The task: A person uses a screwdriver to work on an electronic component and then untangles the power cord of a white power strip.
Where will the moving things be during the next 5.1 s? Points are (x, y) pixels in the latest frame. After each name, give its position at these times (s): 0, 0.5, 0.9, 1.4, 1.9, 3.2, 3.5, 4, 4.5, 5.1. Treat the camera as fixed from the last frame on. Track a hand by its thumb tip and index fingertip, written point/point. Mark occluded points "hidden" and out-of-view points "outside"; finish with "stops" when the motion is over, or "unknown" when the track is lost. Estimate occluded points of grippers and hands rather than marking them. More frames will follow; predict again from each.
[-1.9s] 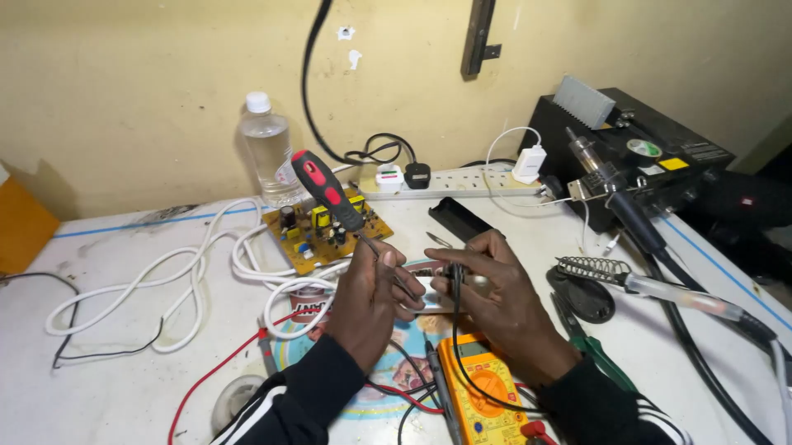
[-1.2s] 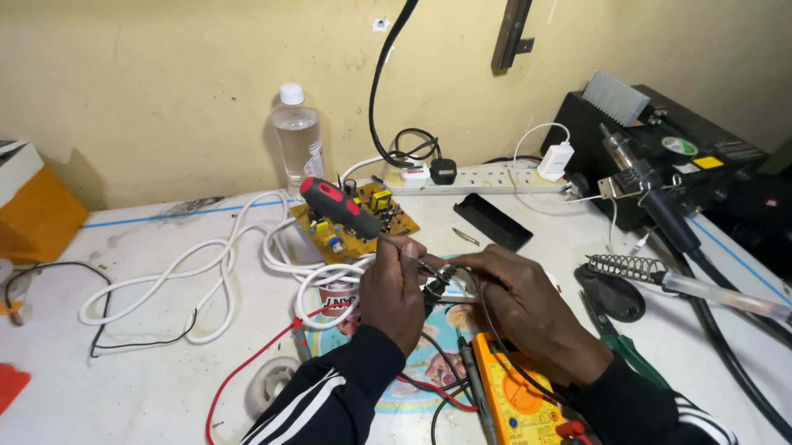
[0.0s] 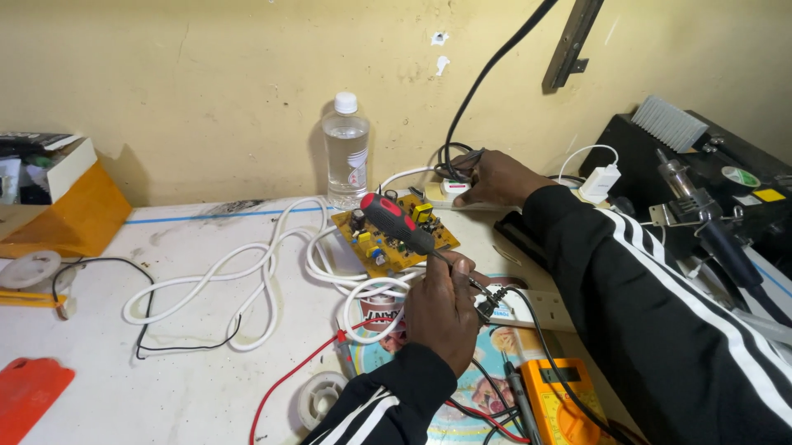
black two-pin plug with cord: (488, 305) (488, 305) (488, 305) (488, 305) (488, 305) (488, 305) (488, 305) (488, 305) (488, 305) (572, 266)
white three-pin plug with cord: (455, 185) (462, 175) (500, 185) (558, 174) (524, 176) (509, 182) (506, 185) (512, 186) stops
right hand: (454, 206)/(453, 175) (460, 192)/(452, 164) (516, 197)/(501, 176) (567, 192)/(545, 168) (528, 192)/(511, 169) (519, 197)/(500, 182) (514, 202)/(505, 183) (533, 200)/(502, 179) (543, 308)/(510, 269) (593, 253)/(586, 254)

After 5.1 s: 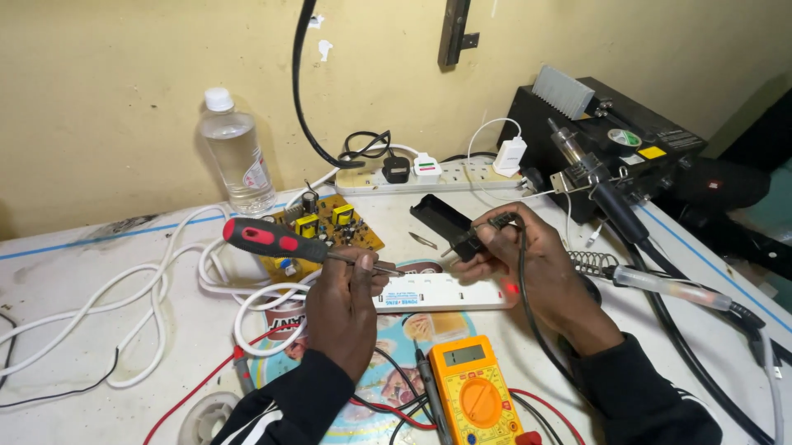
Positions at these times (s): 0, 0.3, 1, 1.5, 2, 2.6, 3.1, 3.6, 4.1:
red and black screwdriver: (314, 250) (385, 259) (490, 230) (501, 315) (499, 309) (496, 307) (495, 301) (464, 297) (438, 302)
black two-pin plug with cord: (468, 245) (469, 258) (499, 251) (481, 259) (476, 268) (467, 261) (471, 261) (448, 263) (439, 259)
left hand: (363, 257)/(373, 258) (425, 273)/(435, 275) (463, 281)/(479, 261) (460, 324)/(480, 307) (463, 318)/(486, 296) (463, 322)/(486, 290) (454, 320)/(481, 284) (427, 329)/(453, 280) (416, 326)/(438, 278)
right hand: (480, 230)/(478, 231) (475, 243)/(471, 242) (509, 247)/(486, 238) (485, 245)/(483, 249) (473, 273)/(472, 268) (478, 269)/(464, 266) (490, 295)/(469, 271) (460, 297)/(445, 272) (444, 301)/(456, 288)

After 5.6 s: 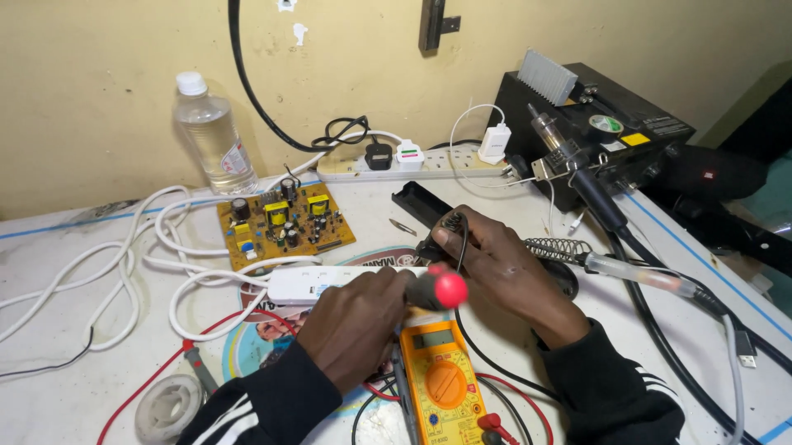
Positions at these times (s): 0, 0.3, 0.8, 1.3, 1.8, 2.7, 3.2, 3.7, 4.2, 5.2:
red and black screwdriver: (423, 292) (380, 241) (380, 229) (444, 225) (496, 277) (500, 342) (498, 335) (491, 330) (486, 323) (360, 214)
black two-pin plug with cord: (433, 247) (428, 245) (427, 246) (458, 225) (452, 235) (438, 255) (442, 260) (445, 249) (445, 249) (455, 235)
left hand: (395, 307)/(403, 300) (392, 280)/(392, 280) (409, 261)/(406, 285) (433, 271)/(430, 268) (424, 291)/(460, 271) (447, 312)/(467, 284) (445, 309)/(454, 299) (440, 302)/(455, 290) (437, 300)/(451, 293) (406, 241)/(415, 258)
right hand: (439, 229)/(459, 256) (439, 230)/(452, 247) (438, 232)/(451, 249) (459, 216)/(454, 226) (456, 219)/(462, 238) (438, 259)/(444, 264) (440, 264)/(453, 267) (435, 264)/(438, 261) (437, 260)/(445, 260) (447, 241)/(448, 239)

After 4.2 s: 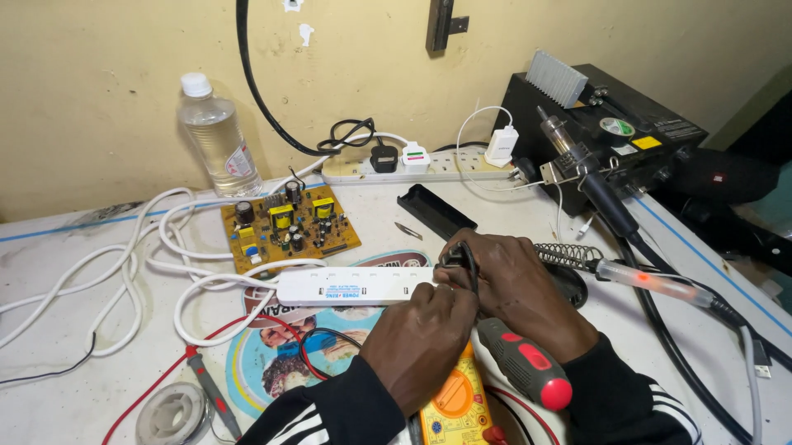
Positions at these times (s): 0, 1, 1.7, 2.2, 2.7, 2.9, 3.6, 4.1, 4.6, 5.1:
red and black screwdriver: (494, 334) (365, 221) (27, 245) (69, 286) (79, 284) stops
black two-pin plug with cord: (453, 260) (459, 244) (453, 253) (478, 249) hidden hidden hidden (492, 269) stops
white power strip: (370, 286) (370, 286) (370, 286) (370, 286) (370, 286) (370, 286) (370, 286) (370, 286) (378, 292) (333, 326)
white three-pin plug with cord: (415, 156) (415, 156) (415, 156) (415, 156) (413, 153) (416, 153) (415, 141) (415, 166) (299, 385) (355, 305)
left hand: (444, 310)/(458, 303) (412, 250)/(422, 268) (19, 314)/(58, 309) (45, 339)/(54, 335) (346, 331)/(354, 286) (353, 335)/(359, 292) (347, 333)/(358, 293) (344, 328)/(359, 291) (355, 332)/(355, 278) (317, 351)/(315, 314)
right hand: (444, 269)/(451, 268) (454, 249)/(455, 247) (470, 263)/(443, 240) (493, 266)/(476, 252) (400, 156)/(421, 156) (401, 169)/(430, 167) (388, 143)/(432, 155) (396, 176)/(418, 177) (278, 432)/(256, 366) (341, 346)/(332, 286)

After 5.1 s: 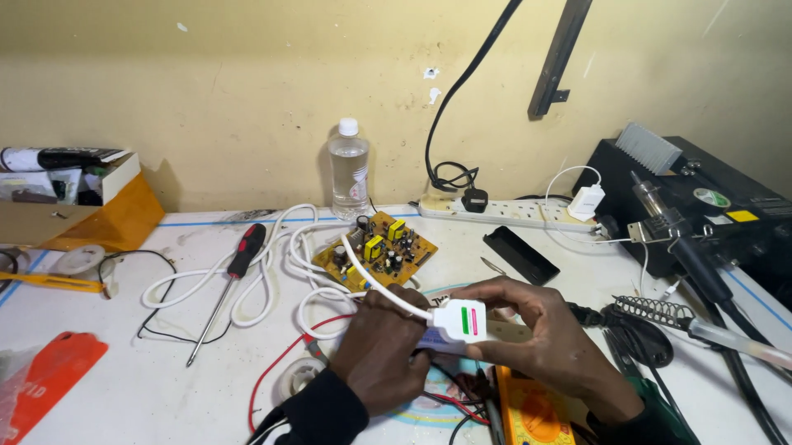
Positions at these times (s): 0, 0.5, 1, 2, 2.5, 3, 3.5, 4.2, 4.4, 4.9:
white power strip: (436, 336) (449, 351) (364, 265) (220, 186) (115, 168) (44, 179) (49, 184) (48, 190) (93, 184) (93, 229)
white three-pin plug with cord: (462, 320) (453, 323) (337, 343) (142, 298) (34, 286) outside outside outside outside hidden
yellow-brown circuit board: (375, 253) (375, 253) (375, 253) (341, 279) (436, 259) (422, 269) (428, 266) stops
left hand: (423, 355)/(421, 323) (429, 375)/(428, 285) (339, 294)/(300, 273) (145, 254)/(142, 254) (62, 234)/(93, 255) outside/(53, 257) outside/(66, 266) outside/(77, 265) (13, 250)/(110, 239) (150, 256)/(150, 264)
right hand: (464, 346)/(452, 298) (464, 338)/(438, 304) (446, 341)/(449, 263) (340, 277)/(356, 255) (423, 248)/(447, 238) (357, 269)/(368, 246) (247, 310)/(255, 237) (271, 204)/(247, 163) (289, 176)/(306, 186) (530, 222)/(520, 222)

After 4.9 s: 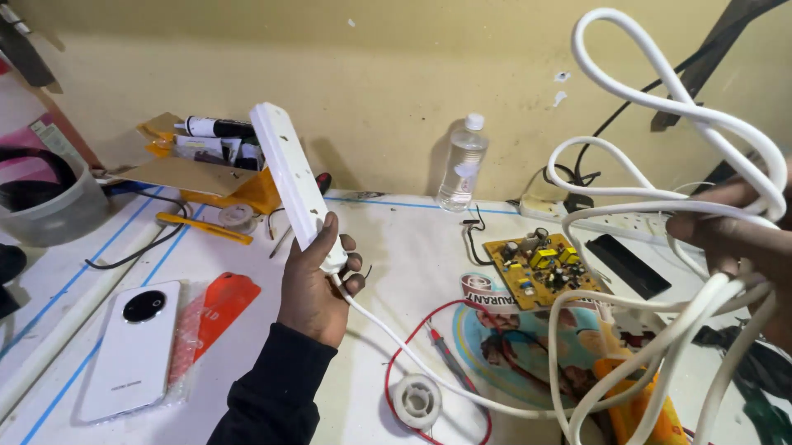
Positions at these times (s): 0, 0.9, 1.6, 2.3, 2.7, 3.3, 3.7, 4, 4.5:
white power strip: (297, 188) (359, 172) (297, 126) (301, 130) (479, 233) (583, 353) (590, 300) (570, 287) (464, 261)
white three-pin plug with cord: hidden hidden (396, 330) (433, 356) (430, 362) stops
left hand: (335, 216)/(325, 224) (397, 224)/(394, 242) (332, 210)/(310, 178) (322, 213)/(295, 203) (449, 285)/(425, 261) (553, 419)/(497, 315) (546, 368)/(493, 321) (542, 347)/(502, 288) (443, 304)/(422, 260)
right hand: (697, 226)/(680, 225) (515, 334)/(518, 290) (488, 425)/(463, 375) (657, 327)/(651, 329) (720, 279)/(702, 273) (711, 272)/(675, 276) (676, 297)/(634, 302) (648, 310)/(598, 306) (722, 290)/(704, 289)

